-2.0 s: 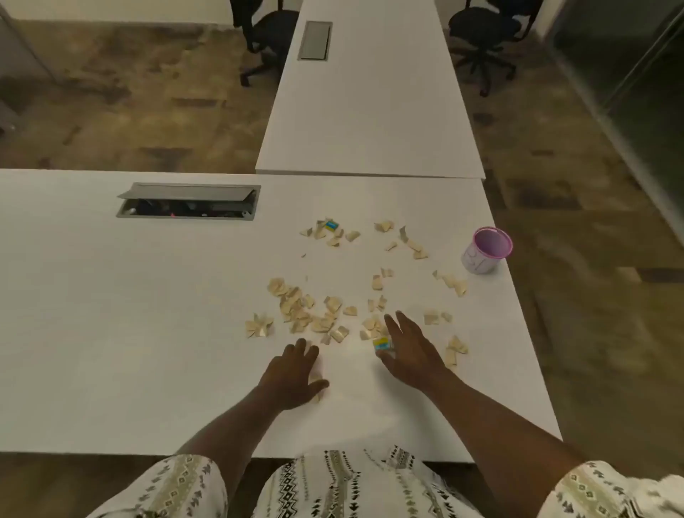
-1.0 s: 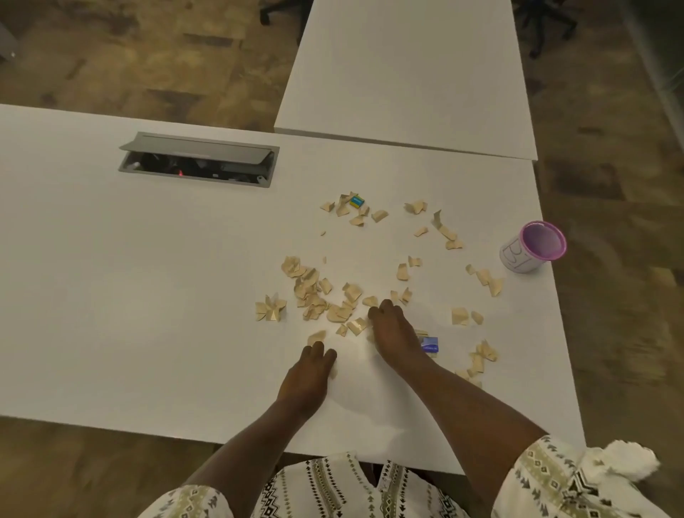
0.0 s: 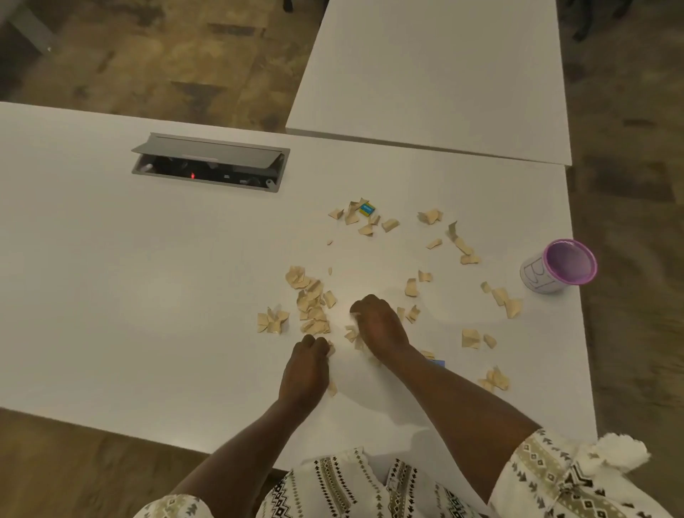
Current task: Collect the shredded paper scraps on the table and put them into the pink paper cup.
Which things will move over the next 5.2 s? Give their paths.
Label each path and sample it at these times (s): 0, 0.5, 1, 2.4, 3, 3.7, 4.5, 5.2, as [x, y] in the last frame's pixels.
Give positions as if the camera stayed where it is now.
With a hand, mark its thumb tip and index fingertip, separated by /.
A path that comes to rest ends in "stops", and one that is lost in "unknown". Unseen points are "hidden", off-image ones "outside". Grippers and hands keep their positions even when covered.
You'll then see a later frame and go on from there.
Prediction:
dark blue paper scrap: [437, 364] [437, 364] [437, 364] [437, 364] [438, 370] [449, 348] [564, 252] [550, 261]
bunch of tan paper scraps: [358, 317] [428, 284] [565, 263] [555, 267] stops
bunch of tan paper scraps: [495, 380] [495, 380] [495, 380] [495, 380] [476, 396] [493, 361] [576, 266] [557, 267]
left hand: [321, 353]/[324, 357] [391, 304]/[397, 303] [530, 251]/[533, 254] [463, 331]/[458, 322] [432, 385]/[431, 355] [447, 351]/[444, 347] [577, 257]/[576, 242] [478, 364]/[475, 355]
right hand: [365, 316]/[355, 312] [433, 284]/[432, 281] [570, 257]/[568, 260] [498, 376]/[511, 348] [476, 416]/[465, 382] [493, 360]/[488, 360] [593, 266]/[585, 257] [512, 373]/[498, 370]

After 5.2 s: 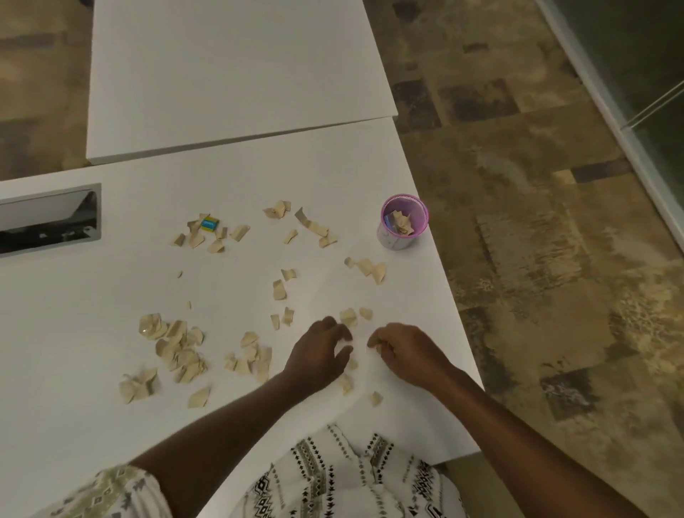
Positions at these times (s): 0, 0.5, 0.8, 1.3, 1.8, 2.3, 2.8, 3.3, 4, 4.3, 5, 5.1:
bunch of tan paper scraps: [368, 268] [368, 268] [368, 268] [344, 279] [314, 292] [325, 297] [385, 239] [404, 215] [398, 222] stops
left hand: [350, 346]/[349, 336] [351, 384]/[354, 373] [339, 332]/[345, 312] [286, 318]/[270, 290] [286, 311]/[300, 277] [284, 314]/[292, 309] [317, 256]/[324, 260] [381, 209]/[395, 204] [292, 283]/[294, 278] [224, 353]/[227, 349] [174, 416]/[133, 379] [187, 419]/[148, 375]
right hand: [382, 342]/[371, 343] [370, 384]/[364, 391] [365, 322]/[348, 313] [336, 299]/[347, 256] [327, 323]/[311, 295] [332, 300]/[328, 302] [384, 233]/[383, 234] [416, 206]/[409, 204] [339, 317]/[333, 299] [333, 347]/[325, 345] [265, 340]/[263, 295] [251, 365]/[243, 316]

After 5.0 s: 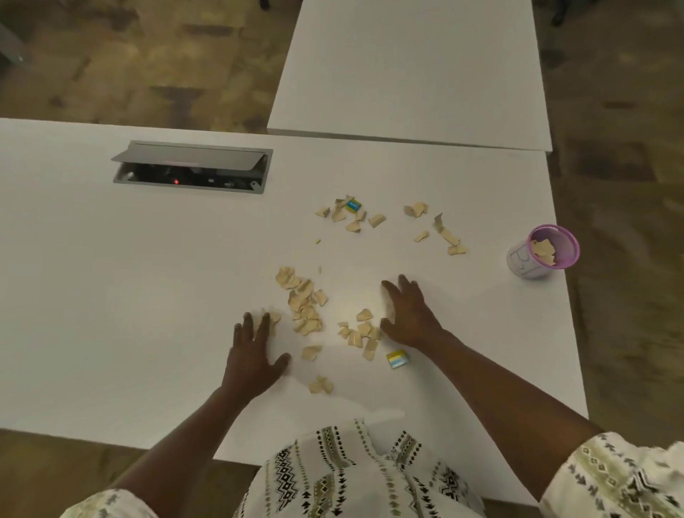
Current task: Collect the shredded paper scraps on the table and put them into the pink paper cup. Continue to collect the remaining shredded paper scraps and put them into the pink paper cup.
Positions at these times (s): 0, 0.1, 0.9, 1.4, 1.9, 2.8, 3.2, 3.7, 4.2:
bunch of tan paper scraps: [269, 320] [273, 321] [329, 328] [343, 313] [401, 288] [554, 244] [544, 250] stops
bunch of tan paper scraps: [361, 333] [357, 333] [358, 332] [408, 304] [477, 278] [560, 248] [548, 242] [546, 247] [544, 253]
left hand: [289, 359]/[264, 316] [300, 365]/[276, 316] [320, 371]/[325, 352] [334, 326]/[341, 329] [406, 290]/[409, 291] [557, 231]/[567, 229] [516, 240]/[518, 236] [411, 297]/[411, 289] [311, 329]/[298, 311]
right hand: [382, 321]/[388, 281] [365, 339]/[368, 293] [375, 326]/[364, 325] [403, 302]/[405, 304] [471, 272]/[472, 272] [569, 235]/[566, 231] [523, 267]/[531, 254] [526, 252]/[539, 245] [390, 374]/[396, 346]

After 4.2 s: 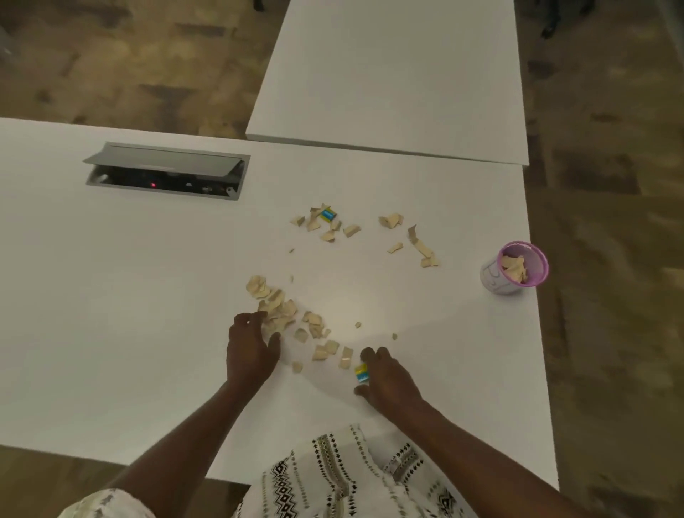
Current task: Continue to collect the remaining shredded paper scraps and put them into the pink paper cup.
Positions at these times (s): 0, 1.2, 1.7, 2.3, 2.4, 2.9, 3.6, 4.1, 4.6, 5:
yellow and blue paper scrap: [362, 373] hidden [352, 361] stops
bunch of tan paper scraps: [273, 304] [275, 309] [280, 318] [354, 292] [378, 287] [513, 246] [518, 264] stops
bunch of tan paper scraps: [322, 340] [281, 309] [317, 316] [404, 294] [430, 287] [535, 261] [518, 265] stops
left hand: [277, 340]/[265, 321] [270, 318]/[273, 306] [276, 319]/[283, 314] [354, 301]/[366, 289] [373, 296]/[389, 285] [517, 253]/[518, 246] [510, 251]/[512, 232] [335, 304]/[338, 296] [301, 366]/[285, 322] [316, 361]/[313, 327]
right hand: [355, 388]/[364, 359] [297, 328]/[285, 313] [334, 320]/[330, 323] [400, 299]/[399, 296] [424, 290]/[424, 288] [540, 265]/[536, 263] [545, 269]/[537, 257] [444, 321]/[448, 296] [369, 334]/[378, 295] [332, 346]/[323, 324]

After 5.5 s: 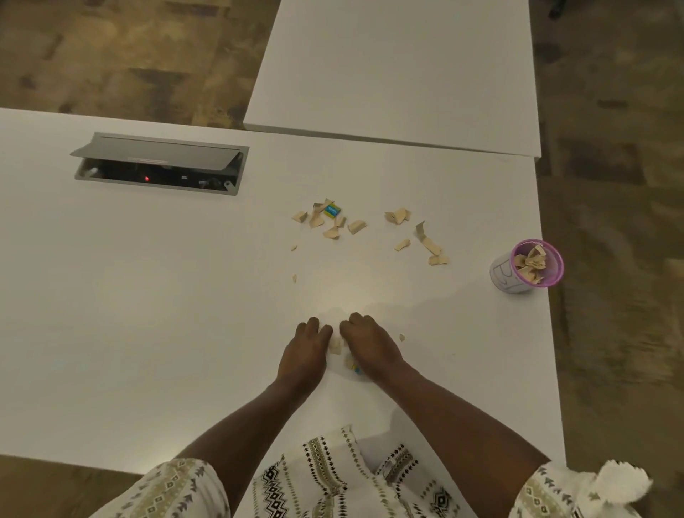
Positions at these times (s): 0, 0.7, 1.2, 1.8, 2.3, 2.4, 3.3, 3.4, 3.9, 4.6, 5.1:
yellow and blue paper scrap: [358, 370] [358, 370] [358, 370] [358, 370] [358, 370] [358, 370] [375, 336] [377, 332] [386, 314] [534, 255] [529, 258]
bunch of tan paper scraps: [338, 342] [467, 279] [535, 263] [528, 265] [533, 267] [535, 268] [535, 268] [535, 268] [535, 268] hidden hidden
bunch of tan paper scraps: hidden hidden hidden hidden [350, 341] [350, 341] [346, 347] [345, 346] [393, 317] [531, 265] [532, 266]
left hand: [326, 342]/[327, 338] [438, 279]/[440, 277] [526, 250]/[533, 247] [435, 285]/[435, 275] [332, 327]/[334, 313] [318, 343]/[316, 324] [315, 359]/[316, 356] [316, 355]/[318, 354] [323, 350]/[332, 351] [346, 360]/[359, 346] [347, 388]/[357, 370]
right hand: [351, 335]/[346, 336] [473, 274]/[474, 271] [555, 262]/[552, 245] [494, 284]/[515, 265] [504, 265]/[515, 260] [464, 288]/[474, 268] [364, 358]/[353, 355] [364, 356]/[352, 351] [396, 318]/[386, 316] [538, 265]/[530, 256] [514, 275]/[515, 257]

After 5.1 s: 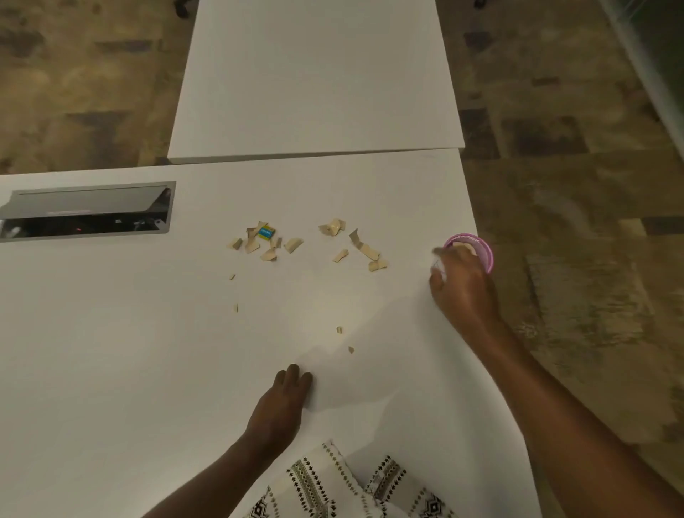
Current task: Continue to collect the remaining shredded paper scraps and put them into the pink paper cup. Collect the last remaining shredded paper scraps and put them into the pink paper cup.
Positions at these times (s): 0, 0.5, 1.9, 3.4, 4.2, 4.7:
yellow and blue paper scrap: [266, 232] [266, 232] [266, 232] [266, 232] [274, 248] [298, 313]
bunch of tan paper scraps: [263, 242] [263, 242] [263, 242] [263, 242] [283, 248] [296, 308]
left hand: [299, 412]/[308, 391] [287, 388]/[298, 383] [466, 249]/[471, 246] [268, 270]/[234, 241] [281, 262]/[281, 246] [287, 312]/[292, 314]
right hand: [439, 271]/[438, 253] [358, 347]/[334, 330] [500, 252]/[489, 247] [341, 261]/[363, 227] [294, 264]/[290, 242] [315, 311]/[312, 309]

